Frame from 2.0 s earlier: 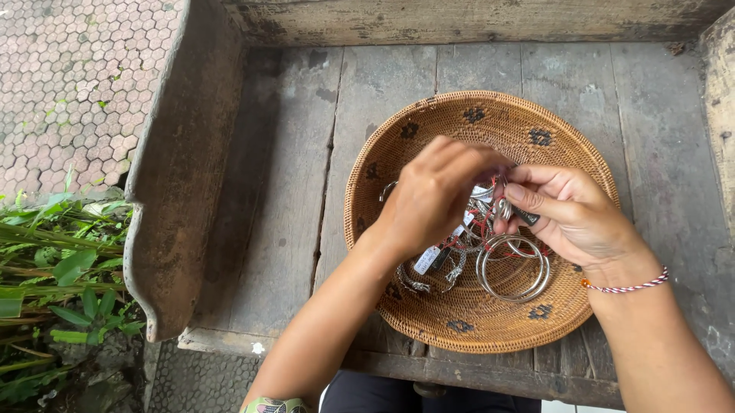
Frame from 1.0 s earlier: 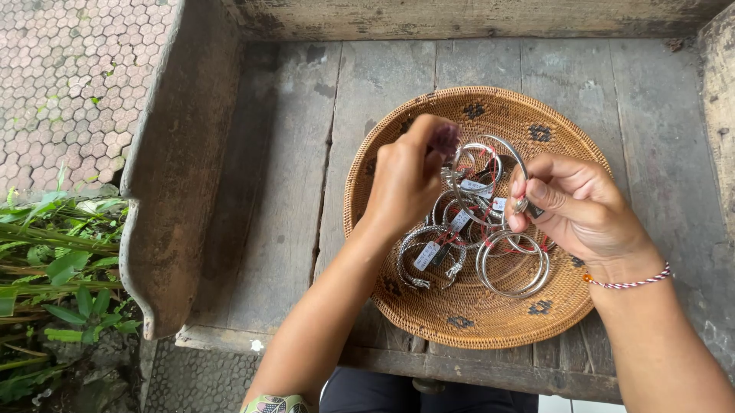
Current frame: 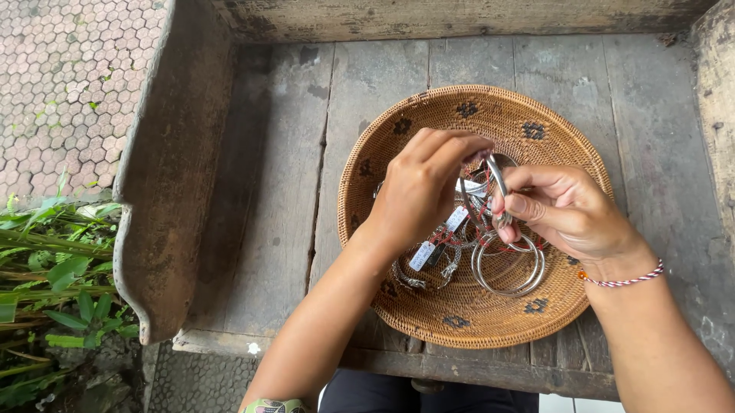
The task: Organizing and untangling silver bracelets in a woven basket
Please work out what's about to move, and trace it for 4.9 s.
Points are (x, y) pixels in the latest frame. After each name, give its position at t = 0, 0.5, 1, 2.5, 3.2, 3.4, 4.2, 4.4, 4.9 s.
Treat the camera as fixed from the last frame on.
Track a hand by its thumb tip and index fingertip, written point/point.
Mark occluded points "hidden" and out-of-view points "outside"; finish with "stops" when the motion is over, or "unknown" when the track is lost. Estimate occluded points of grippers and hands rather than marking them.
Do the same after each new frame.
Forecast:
smooth silver bangle: (485, 189) (496, 180) (485, 180) (491, 160) (486, 159) (495, 155) (511, 134) (505, 136) (486, 156)
purple polishing cloth: (478, 155) (465, 179) (443, 128) (470, 179) (435, 148) (440, 143) (463, 157) (477, 155) (471, 172)
left hand: (465, 158)/(489, 145) (466, 187)/(444, 200) (441, 135)/(448, 106) (477, 177)/(468, 169) (463, 147)/(443, 139) (466, 148)/(446, 135) (472, 165)/(454, 163) (463, 154)/(474, 143) (473, 170)/(461, 166)
right hand: (510, 206)/(498, 208) (520, 210)/(519, 214) (522, 198)/(516, 203) (519, 204)/(509, 201) (518, 182)/(510, 180) (528, 177)/(521, 175) (552, 165)/(547, 161) (539, 170)/(533, 168) (513, 201)/(506, 201)

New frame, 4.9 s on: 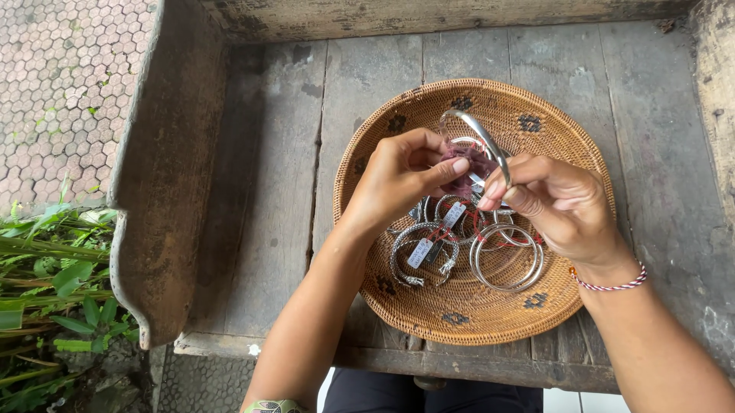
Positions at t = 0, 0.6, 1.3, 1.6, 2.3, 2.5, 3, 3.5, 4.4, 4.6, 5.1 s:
smooth silver bangle: (478, 151) (470, 159) (471, 166) (464, 161) (478, 177) (472, 173) (470, 153) (471, 171) (474, 158) (472, 164) (478, 178)
purple polishing cloth: (464, 168) (441, 120) (454, 123) (448, 164) (475, 125) (459, 123) (447, 168) (455, 119) (451, 165) (441, 146) (482, 122)
left hand: (466, 166)/(454, 162) (441, 135)/(439, 133) (446, 142)/(440, 137) (459, 169)/(449, 169) (464, 152)/(477, 144) (455, 144)/(456, 139) (464, 168)/(446, 174) (453, 144)/(450, 141) (457, 169)/(447, 166) (451, 154)/(443, 143) (470, 155)/(478, 153)
right hand: (506, 196)/(499, 196) (494, 188)/(484, 189) (493, 192)/(484, 194) (482, 201)/(477, 203) (488, 179)/(480, 184) (487, 185)/(479, 189) (499, 192)/(495, 194) (486, 189)/(478, 196) (496, 190)/(487, 196) (496, 189)/(486, 198) (485, 184)/(475, 191)

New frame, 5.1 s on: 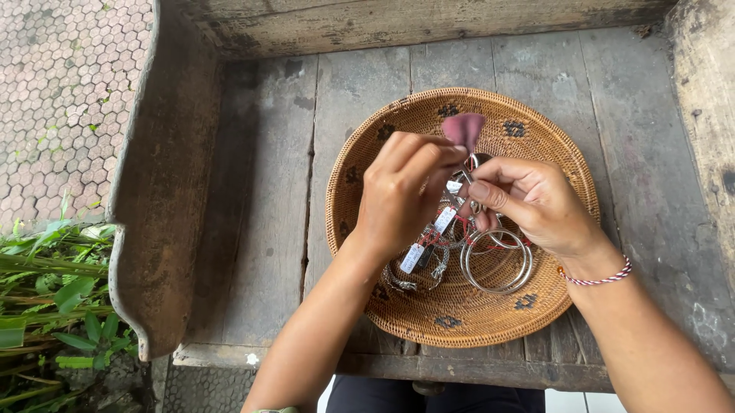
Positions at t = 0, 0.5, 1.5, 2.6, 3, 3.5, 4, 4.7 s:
purple polishing cloth: (463, 131) (439, 182) (439, 143) (459, 132) (436, 154) (435, 144) (437, 143) (424, 164)
left hand: (454, 162)/(461, 160) (456, 186)/(447, 178) (440, 161)/(441, 150) (448, 160)/(459, 156) (437, 165)/(437, 141) (434, 162)/(432, 142) (439, 162)/(445, 143) (436, 169)/(431, 161)
right hand: (470, 189)/(461, 197) (469, 207)/(463, 208) (470, 193)/(460, 201) (474, 188)/(466, 199) stops

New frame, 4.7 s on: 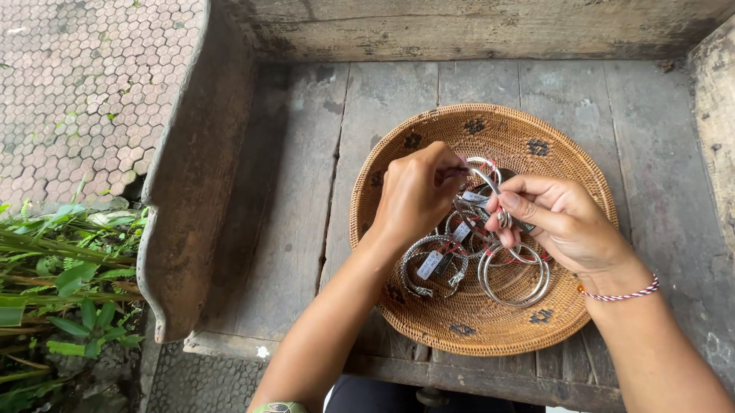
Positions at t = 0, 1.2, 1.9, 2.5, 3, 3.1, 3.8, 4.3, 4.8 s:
smooth silver bangle: (482, 195) (489, 180) (484, 195) (485, 178) (495, 203) (496, 207) (490, 179) (488, 198) (492, 197)
purple polishing cloth: (451, 173) (460, 173) (468, 154) (459, 188) (493, 153) (505, 161) (466, 194) (465, 165) (453, 174)
left hand: (462, 179)/(458, 171) (471, 184)/(448, 184) (471, 174)/(467, 167) (473, 193)/(457, 192) (481, 171)/(490, 175) (493, 183)/(497, 186) (482, 197)/(465, 191) (469, 172)/(469, 169) (471, 182)/(459, 172)
right hand: (502, 203)/(491, 208) (515, 203)/(500, 204) (501, 204)/(490, 206) (514, 201)/(501, 202) (500, 197)/(490, 201) (499, 198)/(492, 200) (515, 195)/(504, 199) (503, 189)/(490, 199) (504, 192)/(492, 197)

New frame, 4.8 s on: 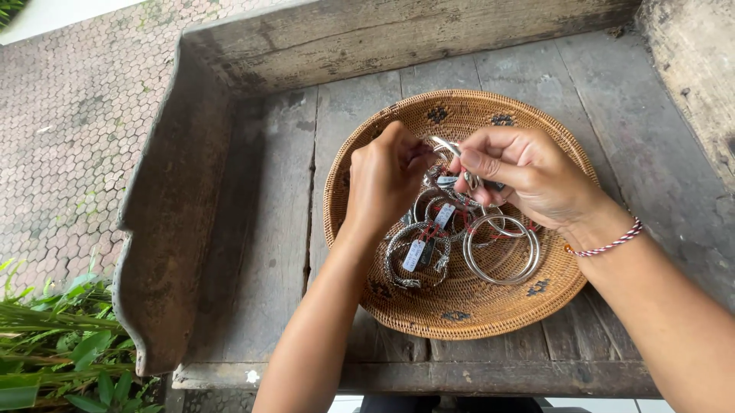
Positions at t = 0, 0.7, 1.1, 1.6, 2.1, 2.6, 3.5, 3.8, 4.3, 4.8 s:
smooth silver bangle: (450, 163) (457, 172) (439, 154) (445, 141) (457, 147) (449, 141) (456, 129) (448, 149) (445, 121) (442, 119)
purple polishing cloth: (413, 153) (435, 124) (401, 113) (417, 101) (458, 117) (440, 120) (463, 114) (432, 103) (447, 147) (421, 129)
left hand: (433, 158)/(419, 149) (437, 148)/(436, 145) (411, 131)/(407, 131) (409, 126)/(424, 120) (441, 148)/(461, 142) (429, 143)/(436, 131) (452, 147)/(465, 132) (427, 131)/(442, 118) (440, 151)/(441, 150) (421, 150)/(422, 123)
right hand: (461, 155)/(451, 164) (458, 158)/(449, 166) (470, 126)/(464, 130) (464, 143)/(453, 161) (466, 147)/(455, 159) (459, 135)/(453, 118) (466, 150)/(463, 129) (460, 160)/(456, 148) (478, 164)/(471, 147) (478, 158)/(472, 144)

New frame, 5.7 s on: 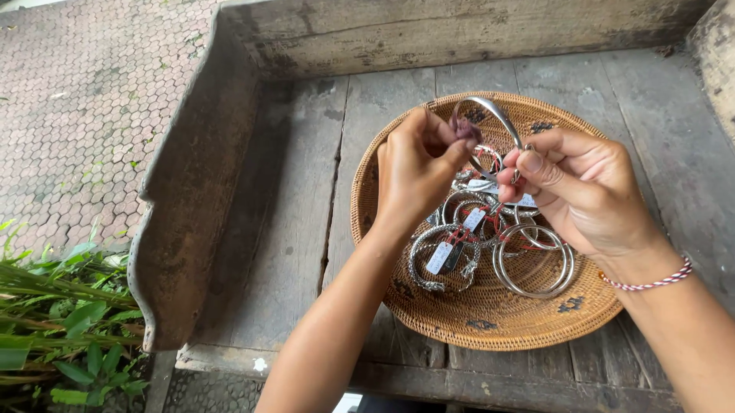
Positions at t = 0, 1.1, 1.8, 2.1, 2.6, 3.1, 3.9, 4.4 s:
smooth silver bangle: (487, 135) (487, 162) (478, 134) (479, 156) (483, 162) (476, 152) (484, 134) (485, 157)
purple polishing cloth: (463, 132) (479, 138) (476, 157) (457, 135) (473, 128) (459, 141) (479, 154) (462, 126)
left hand: (473, 144)/(451, 150) (463, 160)/(491, 122) (478, 162)/(459, 137) (459, 138)/(446, 107) (457, 140)/(466, 116) (453, 145)/(437, 103) (487, 163)/(466, 131) (459, 136)/(455, 107)
right hand: (525, 166)/(518, 154) (500, 169)/(491, 168) (505, 174)/(505, 160) (502, 172)/(489, 169) (502, 169)/(496, 168) (498, 178)/(486, 174) (521, 167)/(511, 165) (508, 155)/(498, 159)

